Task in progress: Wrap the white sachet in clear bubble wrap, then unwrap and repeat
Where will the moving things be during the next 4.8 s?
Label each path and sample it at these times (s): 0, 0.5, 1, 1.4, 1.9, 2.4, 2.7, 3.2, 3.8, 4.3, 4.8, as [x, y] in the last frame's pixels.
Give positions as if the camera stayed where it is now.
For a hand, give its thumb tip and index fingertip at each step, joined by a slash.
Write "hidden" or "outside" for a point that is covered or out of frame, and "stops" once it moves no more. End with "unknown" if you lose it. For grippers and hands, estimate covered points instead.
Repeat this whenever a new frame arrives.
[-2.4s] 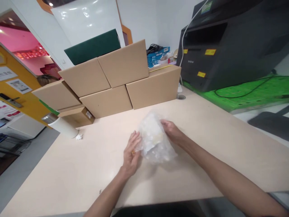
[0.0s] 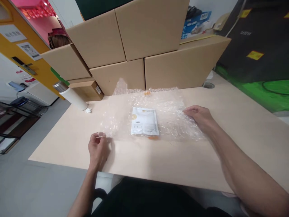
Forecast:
white sachet with yellow circles: [144, 121] [145, 122] [122, 125] [122, 125] [122, 121] [145, 119] [145, 116] [166, 119] [172, 113] [174, 140] [151, 121]
clear bubble wrap sheet: [151, 116] [151, 116] [153, 117] [150, 115] [146, 114] [157, 111] [160, 110] [169, 110] [172, 107] [178, 143] [152, 123]
left hand: [104, 135]/[102, 134] [135, 127]/[132, 132] [110, 129]/[108, 134] [109, 130]/[109, 133] [108, 120]/[114, 119] [157, 129]/[156, 125] [147, 126]/[144, 117] [166, 118]/[167, 112] [180, 126]/[180, 118] [155, 136]/[156, 107] [141, 114]/[134, 108]
right hand: [182, 111]/[186, 111] [182, 112]/[185, 113] [182, 113]/[184, 114] [138, 123]/[136, 119] [122, 131]/[121, 126] [155, 119]/[154, 120] [147, 118]/[148, 124] [168, 110]/[161, 114] [172, 106]/[176, 107] [179, 113]/[181, 111] [151, 118]/[152, 108]

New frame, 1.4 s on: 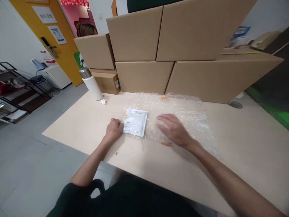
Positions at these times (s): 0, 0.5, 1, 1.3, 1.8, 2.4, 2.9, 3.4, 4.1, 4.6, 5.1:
white sachet with yellow circles: [135, 122] [140, 118] [161, 122] [163, 118] [188, 127] [192, 123] [200, 151] [167, 125] [169, 126] [169, 125] [171, 124]
clear bubble wrap sheet: [167, 119] [168, 117] [176, 116] [178, 116] [188, 118] [191, 116] [194, 151] [166, 127] [167, 130] [167, 129] [166, 127]
left hand: [122, 123]/[121, 127] [129, 113]/[132, 114] [175, 135]/[173, 130] [164, 129]/[161, 120] [194, 126]/[194, 120] [202, 139]/[201, 130] [181, 142]/[185, 113] [159, 116]/[152, 108] [160, 137]/[161, 113] [158, 132]/[163, 111] [158, 130]/[165, 115]
right hand: [158, 124]/[155, 120] [141, 128]/[137, 122] [177, 124]/[173, 125] [168, 121]/[166, 127] [196, 118]/[184, 121] [196, 116]/[201, 118] [221, 125]/[218, 123] [171, 123]/[172, 113] [175, 138]/[176, 117] [178, 140]/[178, 119] [185, 135]/[181, 119]

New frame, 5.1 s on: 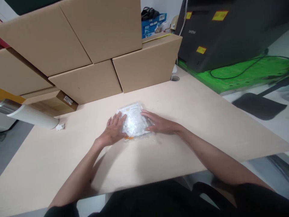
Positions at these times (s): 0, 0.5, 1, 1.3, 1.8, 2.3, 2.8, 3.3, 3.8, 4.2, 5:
white sachet with yellow circles: [134, 122] [132, 117] [103, 132] [112, 142] [112, 142] [114, 146] [92, 139] [94, 141] [88, 150] [111, 132] [121, 129]
clear bubble wrap sheet: [135, 123] [134, 119] [123, 128] [135, 134] [122, 131] [130, 134] [134, 130] [134, 125] [122, 124] [127, 118] [134, 115]
left hand: [126, 133]/[126, 115] [142, 126]/[144, 126] [91, 139]/[88, 137] [93, 153]/[83, 147] [72, 156]/[66, 157] [102, 150]/[103, 156] [79, 143]/[79, 148] [80, 146]/[78, 145] [80, 154]/[77, 153] [117, 143]/[119, 132] [110, 131]/[112, 123]
right hand: [145, 127]/[140, 113] [151, 119]/[149, 112] [160, 106]/[161, 102] [168, 102]/[169, 99] [157, 110]/[161, 103] [158, 113]/[162, 103] [159, 113]/[163, 103] [158, 106]/[160, 100] [91, 152]/[95, 154] [117, 131]/[118, 135] [127, 126]/[126, 127]

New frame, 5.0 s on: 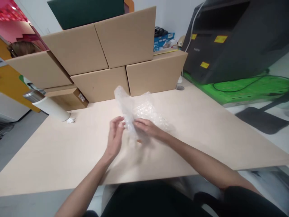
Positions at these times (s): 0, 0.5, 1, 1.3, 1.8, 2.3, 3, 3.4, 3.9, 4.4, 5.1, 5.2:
white sachet with yellow circles: [130, 124] [148, 117] [150, 125] [147, 134] [140, 117] [140, 119] [141, 119] [140, 118] [142, 118] [135, 119] [113, 125] [115, 125]
clear bubble wrap sheet: [141, 115] [147, 111] [148, 120] [149, 135] [142, 120] [142, 121] [143, 121] [143, 121] [143, 120] [141, 116] [124, 115] [124, 116]
left hand: [121, 123]/[121, 118] [158, 128]/[157, 121] [144, 119]/[141, 108] [125, 116]/[138, 113] [132, 113]/[124, 107] [135, 131]/[133, 111] [133, 132]/[132, 111] [133, 132]/[133, 112] [144, 138]/[142, 113] [127, 110]/[126, 103] [106, 135]/[103, 128] [107, 135]/[108, 132]
right hand: [134, 123]/[132, 124] [157, 109]/[158, 114] [146, 115]/[149, 113] [150, 117]/[150, 114] [143, 108]/[145, 100] [146, 130]/[144, 109] [150, 129]/[147, 109] [152, 130]/[147, 108] [156, 109]/[156, 106] [157, 110]/[157, 107] [159, 104]/[159, 104] [153, 109]/[151, 108]

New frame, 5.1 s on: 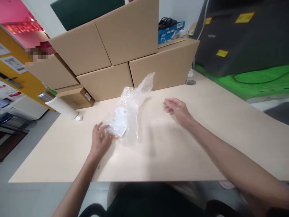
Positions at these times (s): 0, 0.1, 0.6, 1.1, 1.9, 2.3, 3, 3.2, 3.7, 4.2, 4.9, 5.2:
white sachet with yellow circles: [117, 122] [119, 123] [130, 125] [134, 123] [109, 126] [108, 127] [121, 123] [130, 121] [127, 122] [149, 113] [155, 132] [149, 130]
clear bubble wrap sheet: [128, 113] [129, 113] [133, 118] [138, 117] [139, 118] [137, 119] [137, 119] [142, 115] [142, 117] [150, 110] [154, 128] [152, 134]
left hand: [110, 132]/[108, 125] [111, 133]/[112, 129] [92, 136]/[92, 137] [122, 131]/[119, 138] [100, 134]/[96, 137] [99, 135]/[95, 134] [109, 119]/[121, 121] [132, 125]/[135, 125] [117, 120]/[112, 117] [157, 120]/[158, 111] [144, 112]/[144, 102] [121, 110]/[135, 106]
right hand: [164, 101]/[165, 101] [157, 105]/[155, 105] [157, 115]/[157, 108] [160, 113]/[160, 106] [157, 107]/[159, 99] [109, 136]/[109, 131] [121, 121]/[119, 126] [138, 126]/[137, 128] [128, 120]/[132, 126] [157, 115]/[154, 117] [150, 120]/[151, 117] [149, 114]/[149, 113]

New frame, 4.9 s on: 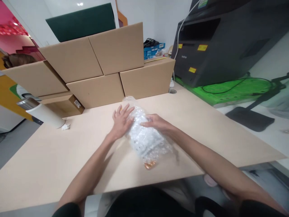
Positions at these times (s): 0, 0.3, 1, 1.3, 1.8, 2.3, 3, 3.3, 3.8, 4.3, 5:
white sachet with yellow circles: [146, 137] [139, 135] [137, 123] [135, 124] [134, 123] [134, 123] [124, 121] [115, 125] [123, 130] [126, 132] [107, 135]
clear bubble wrap sheet: [145, 134] [142, 139] [138, 126] [137, 127] [136, 126] [136, 127] [134, 118] [132, 124] [133, 126] [140, 130] [142, 130]
left hand: [135, 118]/[135, 109] [113, 117]/[127, 113] [127, 121]/[124, 115] [128, 136]/[125, 115] [128, 136]/[124, 115] [129, 138]/[123, 115] [112, 119]/[115, 114] [102, 136]/[98, 130] [91, 137]/[86, 135] [113, 137]/[111, 143] [91, 142]/[91, 148]
right hand: [140, 125]/[141, 123] [139, 120]/[139, 118] [138, 121]/[136, 113] [143, 133]/[138, 113] [142, 134]/[137, 112] [142, 132]/[139, 113] [150, 110]/[150, 108] [158, 104]/[158, 102] [165, 103]/[166, 100] [166, 108]/[167, 104] unknown

